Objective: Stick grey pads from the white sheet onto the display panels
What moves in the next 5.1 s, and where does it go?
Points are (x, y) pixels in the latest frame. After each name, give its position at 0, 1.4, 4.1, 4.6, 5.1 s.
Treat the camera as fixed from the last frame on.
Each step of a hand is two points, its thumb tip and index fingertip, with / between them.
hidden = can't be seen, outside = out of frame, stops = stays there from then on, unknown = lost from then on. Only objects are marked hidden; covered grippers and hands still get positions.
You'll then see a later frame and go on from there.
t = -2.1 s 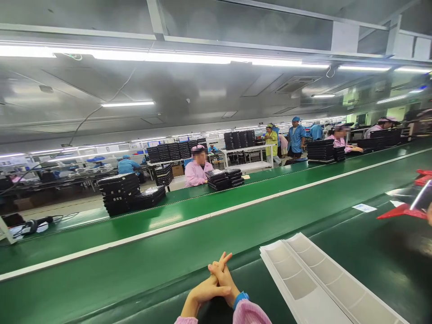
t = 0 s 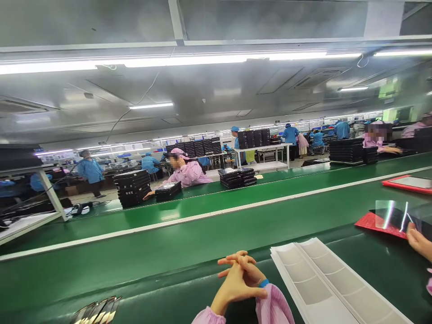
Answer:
left hand: (263, 297)/(254, 262) (248, 276)/(244, 261) (254, 290)/(243, 259) stops

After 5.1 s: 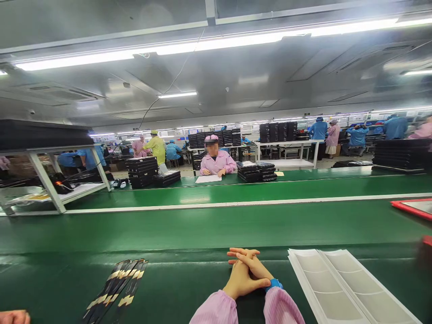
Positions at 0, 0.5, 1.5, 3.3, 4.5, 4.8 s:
left hand: (270, 286)/(259, 254) (270, 286)/(259, 254) (269, 286)/(259, 253) (265, 273)/(255, 244) stops
right hand: (240, 253)/(233, 249) (241, 253)/(232, 250) (240, 253)/(232, 249) (245, 244)/(245, 241) stops

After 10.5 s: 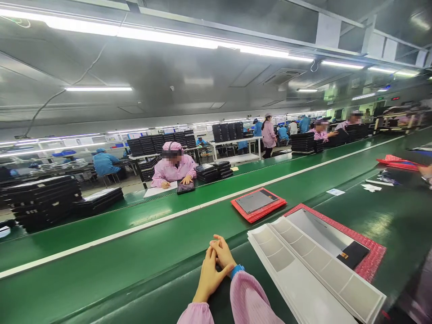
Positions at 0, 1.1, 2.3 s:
display panel stack on red bubble wrap: (258, 202) (258, 202) (229, 212)
right hand: (213, 241)/(215, 237) (229, 234)/(229, 232) (239, 238)/(235, 238)

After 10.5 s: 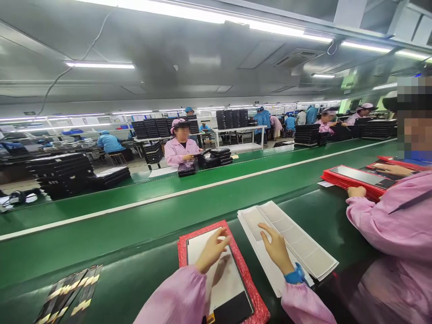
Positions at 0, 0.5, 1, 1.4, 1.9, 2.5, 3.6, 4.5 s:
grey adhesive pad: (261, 231) (261, 231) (262, 227) (262, 228) (264, 230) (277, 223) (232, 291) (234, 314)
left hand: (228, 237)/(228, 231) (255, 234)/(254, 233) (260, 234)/(259, 235) (260, 234)/(259, 234) (256, 238)/(252, 223) (263, 248)/(260, 242) (221, 302)/(220, 312) (222, 317)/(222, 320)
right hand: (263, 235)/(258, 227) (260, 235)/(258, 232) (259, 234)/(259, 231) (261, 235)/(259, 232) (262, 234)/(262, 229) (284, 225)/(286, 221) (240, 286)/(240, 289) (251, 307)/(248, 283)

